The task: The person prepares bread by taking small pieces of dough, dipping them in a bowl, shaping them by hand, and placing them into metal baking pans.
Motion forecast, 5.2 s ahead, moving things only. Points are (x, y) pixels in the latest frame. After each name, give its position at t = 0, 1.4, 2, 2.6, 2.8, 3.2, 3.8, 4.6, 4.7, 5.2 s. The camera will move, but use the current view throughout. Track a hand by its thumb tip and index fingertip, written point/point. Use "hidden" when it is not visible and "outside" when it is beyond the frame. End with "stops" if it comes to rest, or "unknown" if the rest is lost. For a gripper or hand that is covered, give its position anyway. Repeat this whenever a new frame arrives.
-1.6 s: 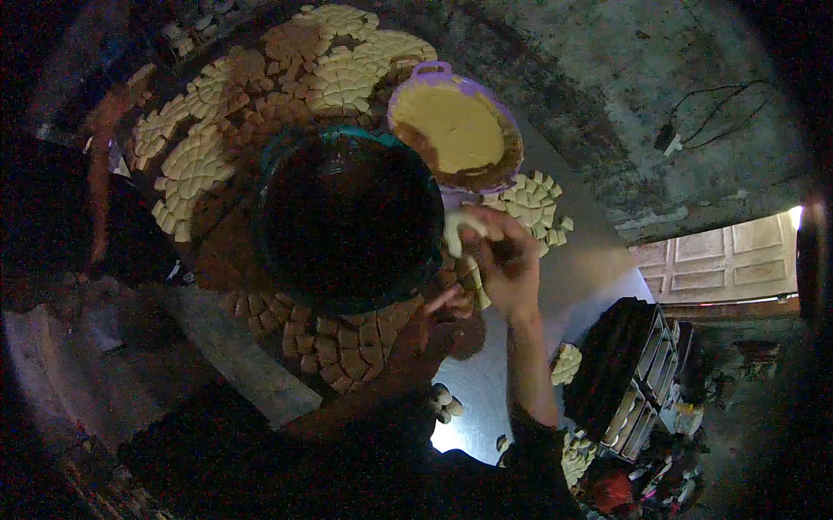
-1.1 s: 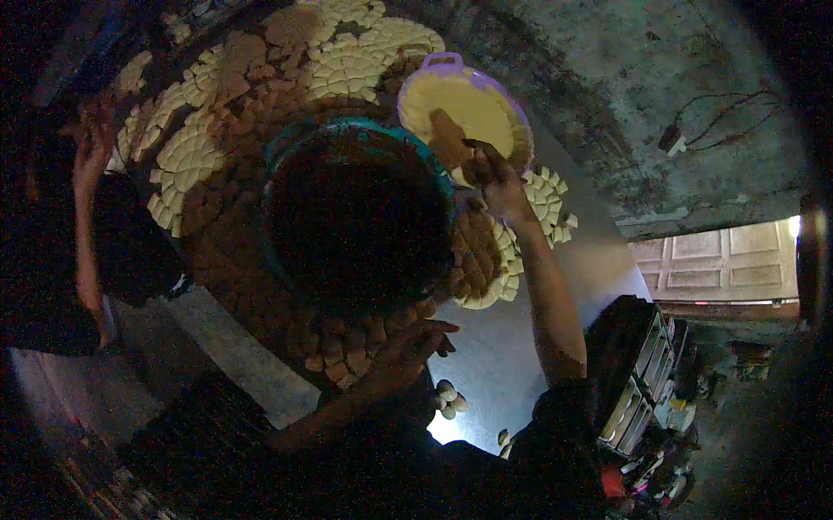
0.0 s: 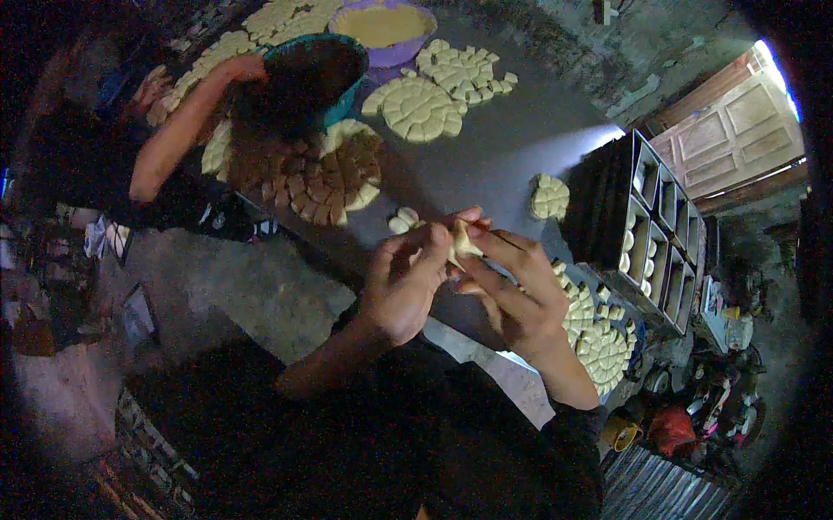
pale filled dough piece: (459, 244) (386, 272) (427, 249) stops
pale filled dough piece: hidden hidden hidden (386, 159) (431, 178) (399, 97) (374, 41) (358, 98) (371, 116) (482, 247)
left hand: (444, 237)/(462, 216) (384, 257)/(390, 258) (347, 267)/(366, 261) (350, 196)/(350, 177) (400, 182)/(402, 162) (400, 219)/(418, 168) (359, 106)/(349, 91) (320, 105)/(356, 100) (329, 113)/(367, 108) (463, 256)/(475, 217)
right hand: (469, 282)/(469, 256) (389, 274)/(409, 263) (435, 236)/(439, 229) (389, 172)/(396, 153) (426, 188)/(434, 162) (400, 167)/(420, 124) (375, 46)/(378, 40) (366, 87)/(371, 66) (391, 113)/(390, 94) (489, 281)/(493, 256)

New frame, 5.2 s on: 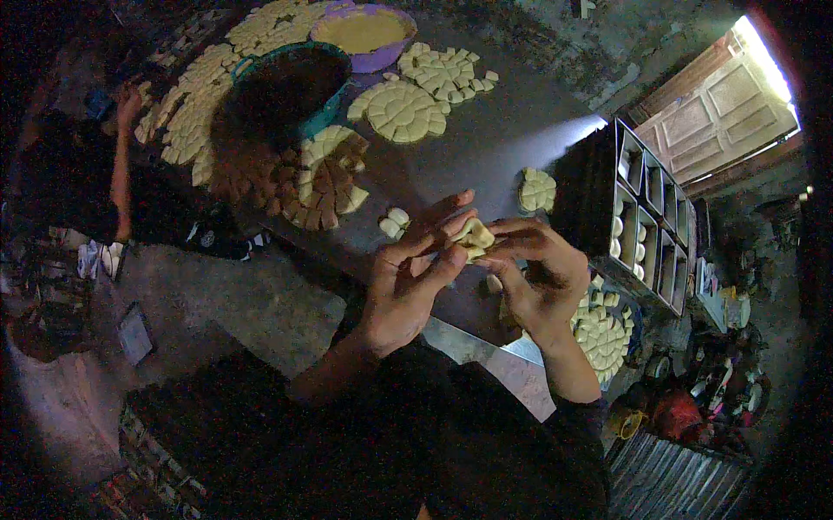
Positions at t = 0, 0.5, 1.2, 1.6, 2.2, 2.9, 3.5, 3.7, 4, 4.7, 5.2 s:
pale filled dough piece: (474, 238) (512, 338) (445, 216) (446, 243) hidden hidden hidden hidden hidden hidden hidden
bunch of shaped dough balls: (394, 222) (394, 222) (394, 222) (394, 222) (397, 225) (688, 264) (660, 276) stops
left hand: (455, 248)/(465, 210) (503, 305)/(513, 296) (440, 208)/(453, 211) (409, 209)/(414, 203) (382, 241)/(402, 215) (475, 236)/(478, 233) (474, 254)/(470, 246) (475, 257)/(469, 249) (463, 263)/(459, 255) (414, 273)/(415, 261) (336, 247)/(341, 236)
right hand: (483, 271)/(485, 245) (526, 346)/(528, 338) (437, 237)/(464, 184) (444, 248)/(455, 240) (391, 247)/(393, 221) (683, 270)/(669, 256) (653, 262)/(648, 254) (655, 254)/(652, 246) (649, 272)/(647, 263) (650, 262)/(645, 250) (394, 172)/(398, 165)

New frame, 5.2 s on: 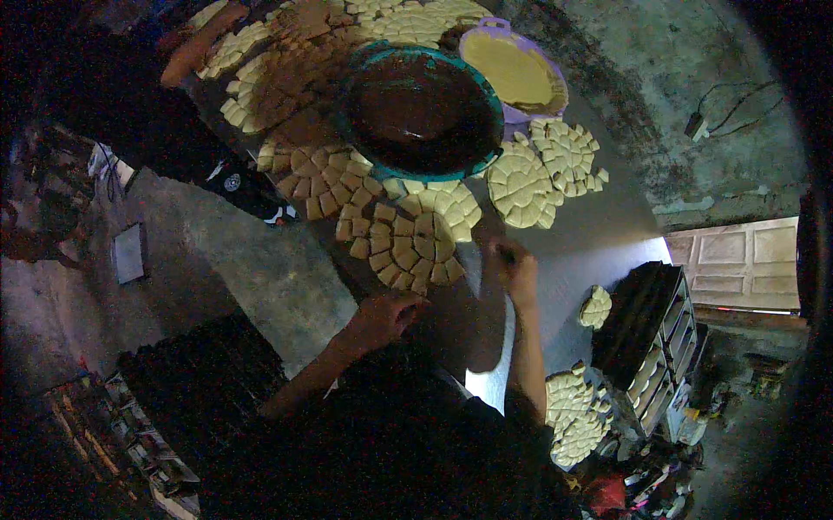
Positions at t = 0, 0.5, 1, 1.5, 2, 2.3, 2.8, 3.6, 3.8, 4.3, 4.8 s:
chocolate-filled dough piece: hidden (500, 228) (574, 381) (517, 265) (437, 142) (440, 147) (425, 205) (573, 428) (561, 438) (556, 424) (514, 325)
left hand: (416, 318)/(422, 304) (409, 334)/(422, 325) (548, 374)/(559, 355) (536, 394)/(544, 357) (437, 258)/(423, 236) (411, 269)/(410, 254) (397, 257)/(412, 244) (556, 411)/(566, 386) (552, 411)/(554, 402) (541, 409)/(548, 392) (501, 319)/(504, 317)
right hand: (494, 256)/(498, 248) (508, 224)/(510, 228) (565, 373)/(582, 368) (522, 406)/(556, 360) (453, 172)/(439, 143) (445, 151)/(436, 131) (452, 193)/(437, 160) (560, 432)/(573, 427) (550, 447)/(559, 444) (549, 433)/(569, 420) (501, 331)/(526, 304)

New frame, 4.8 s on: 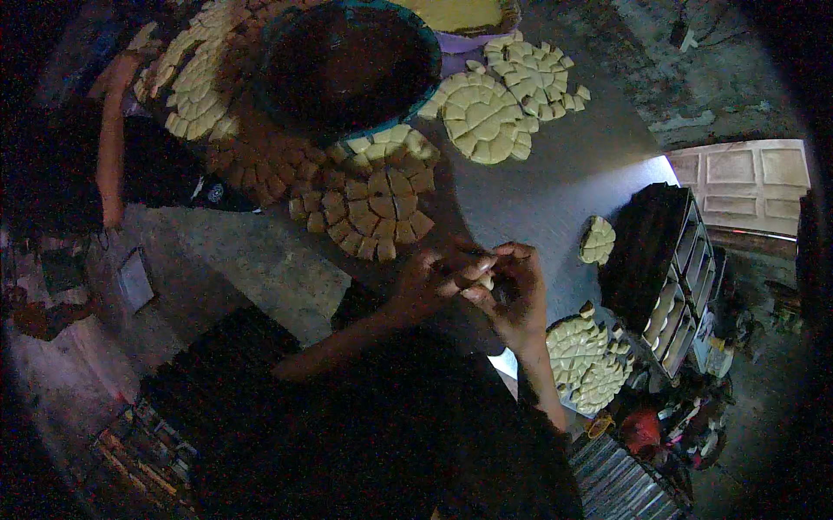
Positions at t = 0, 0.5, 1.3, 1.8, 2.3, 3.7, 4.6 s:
chocolate-filled dough piece: (484, 279) (463, 244) (463, 254) stops
pale filled dough piece: hidden hidden (548, 353) (535, 367) (314, 204) (507, 318) (551, 420)
left hand: (474, 272)/(480, 268) (405, 267)/(408, 254) (537, 336)/(544, 319) (530, 378)/(538, 344) (337, 193)/(320, 168) (492, 337)/(502, 290) (532, 403)/(543, 385)
right hand: (466, 290)/(491, 254) (448, 234)/(457, 214) (552, 358)/(574, 343) (526, 358)/(543, 333) (323, 196)/(314, 155) (516, 344)/(521, 331) (554, 418)/(569, 409)

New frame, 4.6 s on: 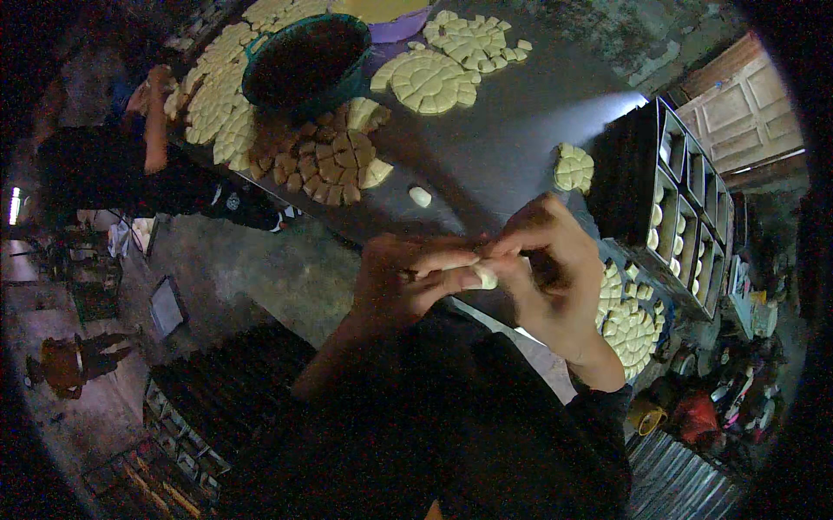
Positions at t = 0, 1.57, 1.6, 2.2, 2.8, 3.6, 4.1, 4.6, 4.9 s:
pale filled dough piece: (483, 276) hidden hidden (407, 198) stops
pale filled dough piece: hidden (368, 179) (370, 178) (519, 209) (406, 119) outside (324, 13) (331, 80) (381, 158)
left hand: (464, 269)/(476, 249) (355, 213)/(354, 194) (355, 213)/(352, 195) (478, 205)/(486, 192) (394, 120)/(389, 96) (309, 57)/(305, 52) (268, 58)/(279, 51) (297, 85)/(329, 74) (366, 186)/(378, 141)
right hand: (484, 269)/(494, 244) (369, 180)/(368, 158) (369, 184)/(368, 163) (501, 236)/(515, 204) (407, 137)/(416, 116) (331, 0)/outside outside (335, 92)/(343, 59) (386, 193)/(382, 158)

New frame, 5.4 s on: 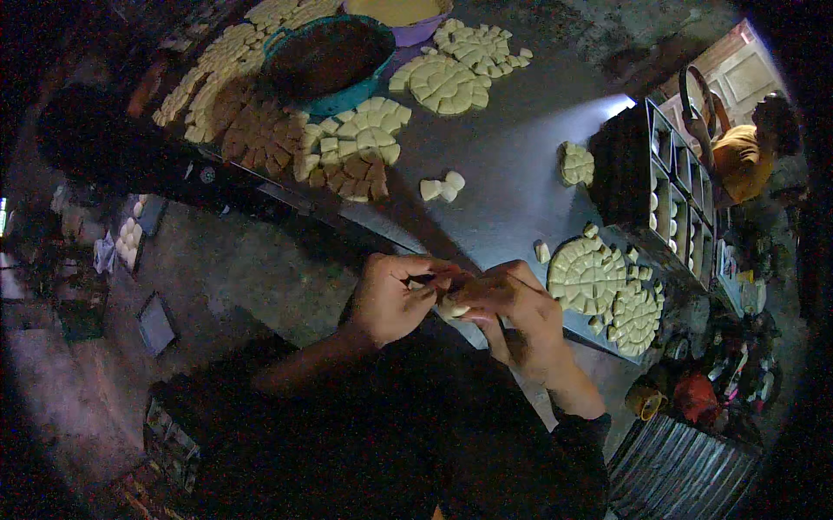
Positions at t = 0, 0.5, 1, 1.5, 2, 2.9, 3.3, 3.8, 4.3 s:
pale filled dough piece: (454, 305) (457, 263) (424, 228) (465, 214) (464, 201) stops
pale filled dough piece: hidden hidden hidden hidden (490, 232) (400, 87) (365, 41) (397, 24) (409, 32)
left hand: (454, 276)/(463, 273) (444, 251)/(456, 242) (425, 230)/(432, 226) (422, 215)/(424, 193) (471, 232)/(473, 208) (446, 232)/(455, 148) (373, 52)/(343, 36) (343, 58)/(348, 53) (369, 76)/(376, 76)
right hand: (467, 318)/(460, 298) (447, 292)/(458, 237) (417, 228)/(441, 208) (477, 229)/(477, 214) (491, 236)/(496, 223) (425, 146)/(448, 108) (375, 40)/(377, 23) (392, 10)/(399, 18) (396, 27)/(410, 30)

